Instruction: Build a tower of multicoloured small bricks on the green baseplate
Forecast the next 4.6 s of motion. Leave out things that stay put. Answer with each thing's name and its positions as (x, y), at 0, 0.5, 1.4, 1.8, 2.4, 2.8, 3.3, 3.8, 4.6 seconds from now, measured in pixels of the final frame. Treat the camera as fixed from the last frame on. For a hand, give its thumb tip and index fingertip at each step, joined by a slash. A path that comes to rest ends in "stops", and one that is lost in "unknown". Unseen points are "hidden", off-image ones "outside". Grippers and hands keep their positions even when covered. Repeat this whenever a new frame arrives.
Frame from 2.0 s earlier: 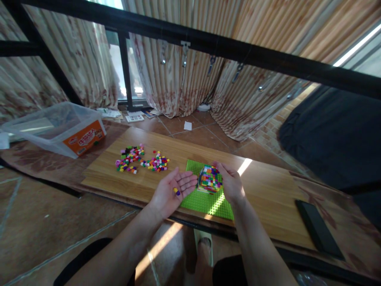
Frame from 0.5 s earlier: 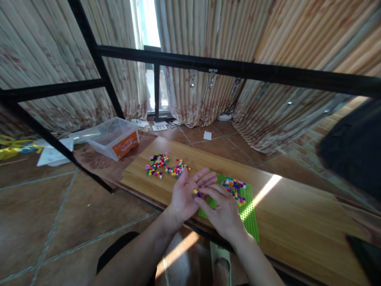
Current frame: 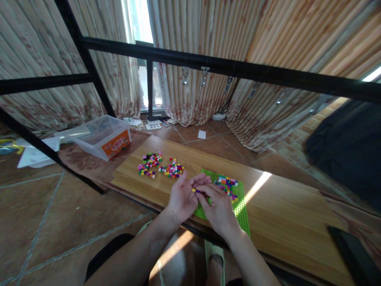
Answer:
small yellow brick: (193, 190) (193, 189) (192, 188) (192, 188) (192, 189) (194, 191) (200, 190) (214, 187) (233, 182)
small purple brick: (217, 188) (238, 182) (231, 183) hidden hidden hidden hidden hidden hidden
right hand: (200, 193)/(195, 191) (240, 185)/(239, 183) (231, 184)/(232, 181) (236, 180)/(236, 178) (231, 180)/(229, 177) (231, 180)/(230, 177) (218, 186)/(215, 183) (200, 191)/(195, 192) (237, 184)/(231, 184)

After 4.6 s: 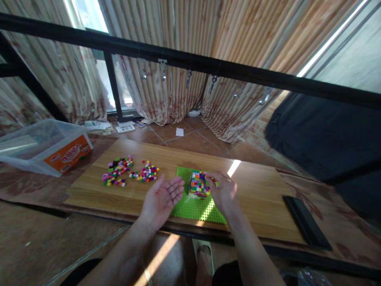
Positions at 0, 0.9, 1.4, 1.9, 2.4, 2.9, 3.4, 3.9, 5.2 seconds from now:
left hand: (166, 177)/(179, 179) (167, 179)/(178, 181) (168, 179)/(178, 182) (168, 178)/(178, 182) (168, 179)/(178, 182) (131, 173)/(137, 174) (137, 189)/(137, 176) (138, 186)/(144, 174) (141, 188)/(143, 180)
right hand: (209, 177)/(204, 178) (206, 179)/(205, 177) (213, 174)/(213, 171) (205, 174)/(204, 171) (204, 175)/(203, 172) (218, 170)/(218, 165) (157, 186)/(159, 167) (150, 183)/(146, 173) (150, 186)/(145, 179)

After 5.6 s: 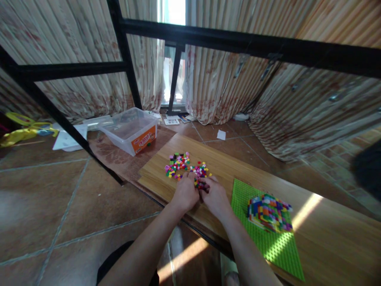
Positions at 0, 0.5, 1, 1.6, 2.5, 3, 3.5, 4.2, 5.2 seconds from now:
bunch of small multicoloured bricks: (200, 179) (201, 182) (199, 183) (199, 179) (188, 189) (194, 199) (194, 198) (194, 198) (191, 195)
left hand: (194, 189)/(199, 180) (196, 189)/(200, 184) (197, 188)/(202, 182) (201, 189)/(206, 177) (191, 176)/(193, 183) (196, 185)/(199, 190) (196, 187)/(200, 189) (197, 188)/(201, 189) (194, 185)/(197, 185)
right hand: (202, 190)/(196, 181) (202, 189)/(197, 182) (203, 185)/(199, 182) (203, 184)/(199, 180) (194, 168)/(199, 157) (202, 178)/(200, 174) (202, 177)/(205, 179) (204, 178)/(206, 181) (200, 174)/(201, 177)

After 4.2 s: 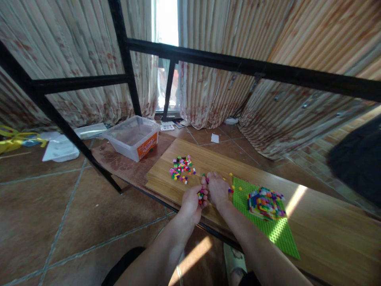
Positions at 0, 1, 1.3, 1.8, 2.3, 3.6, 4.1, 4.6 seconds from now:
bunch of small multicoloured bricks: (201, 196) (198, 193) (198, 190) (200, 185) (195, 189) (172, 171) (173, 173) (180, 178)
left hand: (202, 187)/(206, 188) (200, 185)/(203, 184) (199, 181)/(201, 181) (198, 178)/(200, 176) (197, 177)/(198, 175) (169, 164)/(172, 157) (170, 165)/(172, 160) (178, 170)/(181, 166)
right hand: (207, 178)/(208, 181) (202, 174)/(204, 177) (211, 163)/(210, 172) (208, 171)/(206, 175) (204, 180)/(200, 181) (213, 166)/(213, 164) (196, 178)/(196, 175) (195, 173)/(198, 175)

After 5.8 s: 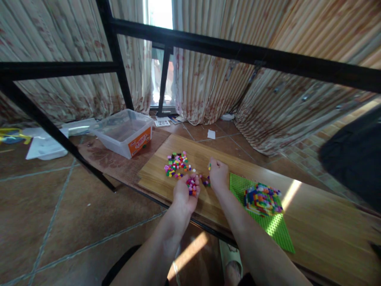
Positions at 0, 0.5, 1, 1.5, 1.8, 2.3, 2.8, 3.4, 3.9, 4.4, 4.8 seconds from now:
bunch of small multicoloured bricks: (193, 185) (201, 185) (211, 189) (231, 192) (213, 185) (191, 180) (203, 183) (248, 203) (256, 209) (243, 202) (243, 202)
small white brick: hidden hidden hidden hidden hidden hidden (223, 178) (255, 189) (276, 192) (282, 192) (280, 193)
left hand: (191, 176)/(194, 174) (200, 174)/(203, 173) (211, 175)/(213, 177) (228, 181)/(235, 179) (211, 174)/(216, 172) (190, 168)/(194, 168) (205, 171)/(208, 173) (258, 189)/(252, 196) (269, 194)/(268, 200) (251, 189)/(254, 192) (251, 188)/(254, 193)
right hand: (212, 157)/(210, 168) (216, 166)/(214, 177) (234, 163)/(222, 178) (277, 168)/(257, 178) (266, 182)/(256, 187) (219, 184)/(214, 181) (224, 181)/(220, 181) (260, 193)/(253, 190) (284, 196)/(276, 194) (289, 195)/(282, 195) (285, 195)/(279, 195)

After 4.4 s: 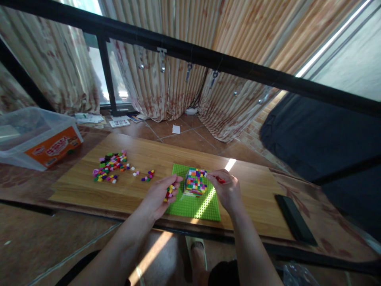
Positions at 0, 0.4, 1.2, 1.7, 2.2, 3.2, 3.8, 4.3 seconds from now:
bunch of small multicoloured bricks: (170, 192) (170, 192) (169, 192) (169, 192) (170, 193) (160, 185) stops
small orange brick: hidden hidden hidden hidden hidden (167, 189) (167, 188) (217, 174)
left hand: (178, 178)/(181, 180) (178, 177)/(181, 181) (177, 178)/(179, 181) (176, 179)/(180, 182) (176, 179)/(180, 182) (157, 173)/(163, 169) stops
right hand: (209, 176)/(207, 177) (207, 177)/(205, 177) (212, 171)/(212, 173) (205, 173)/(205, 171) (204, 173)/(204, 172) (169, 191)/(164, 189) (171, 191)/(168, 191) (220, 172)/(219, 169)

